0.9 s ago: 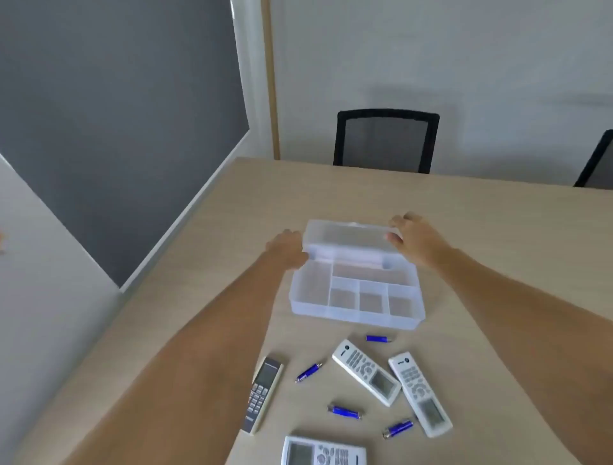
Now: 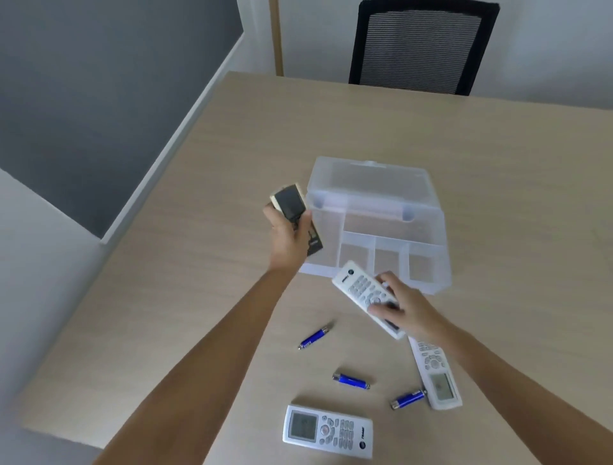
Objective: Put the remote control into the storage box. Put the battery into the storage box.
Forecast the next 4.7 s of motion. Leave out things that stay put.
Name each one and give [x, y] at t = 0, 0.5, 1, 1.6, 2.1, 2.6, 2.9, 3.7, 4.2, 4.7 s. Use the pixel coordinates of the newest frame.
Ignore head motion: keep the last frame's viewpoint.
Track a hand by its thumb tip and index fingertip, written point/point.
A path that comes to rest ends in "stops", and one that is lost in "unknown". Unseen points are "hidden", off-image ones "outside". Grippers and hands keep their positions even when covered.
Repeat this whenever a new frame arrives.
black-faced remote control: [298, 220] [333, 239] [332, 243] stops
white remote control: [370, 299] [383, 225] [372, 230] [379, 234] [379, 234] [379, 234] hidden hidden hidden hidden
white remote control: [434, 364] [434, 364] [434, 364] [440, 364] [439, 359] [408, 220] [380, 226] hidden hidden hidden
wide white remote control: [328, 430] [328, 430] [328, 430] [340, 430] [338, 395] [333, 251] [336, 234] [379, 225] [387, 227] [387, 227]
blue battery: [396, 302] [396, 302] [396, 302] [396, 302] [396, 302] [396, 302] [396, 302] [396, 302] [399, 325] [403, 350]
blue battery: [314, 337] [314, 337] [314, 337] [314, 337] [314, 337] [314, 337] [314, 337] [314, 337] [322, 332] [329, 323]
left hand: [305, 214]/[286, 212] [328, 230]/[320, 219] [329, 236]/[321, 233] [344, 444]/[345, 404] [370, 388]/[349, 350] [333, 232]/[323, 235] [324, 215]/[322, 220] [367, 266]/[334, 239] [327, 331]/[315, 320] [358, 378]/[354, 358]
right hand: [369, 310]/[374, 289] [389, 223]/[387, 217] [383, 229]/[383, 224] [428, 357]/[447, 358] [439, 370]/[448, 370] [420, 216]/[416, 213] [391, 221]/[390, 226] [398, 220]/[393, 217] [387, 301]/[385, 302] [410, 347]/[404, 337]

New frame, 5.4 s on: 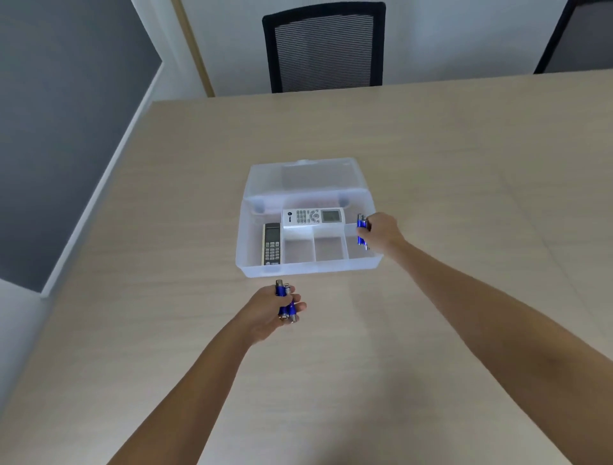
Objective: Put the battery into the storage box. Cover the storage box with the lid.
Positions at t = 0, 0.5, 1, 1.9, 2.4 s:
blue battery: [361, 230] [346, 254] [370, 246] stops
blue battery: [281, 298] [310, 273] [347, 238] [356, 251] [356, 251]
blue battery: [291, 305] [318, 278] [353, 242] [360, 250] [360, 250]
blue battery: [366, 232] hidden hidden [364, 249] [364, 249]
translucent storage box lid: [305, 177] [305, 177] [305, 177] [308, 177] [306, 144]
left hand: [291, 300]/[296, 292] [322, 273]/[316, 265] [355, 250]/[329, 233] [297, 258]/[254, 237] [299, 264]/[251, 232]
right hand: [362, 230]/[374, 235] [341, 241]/[344, 248] [355, 225]/[355, 229] [356, 185]/[368, 189] [405, 118]/[370, 133]

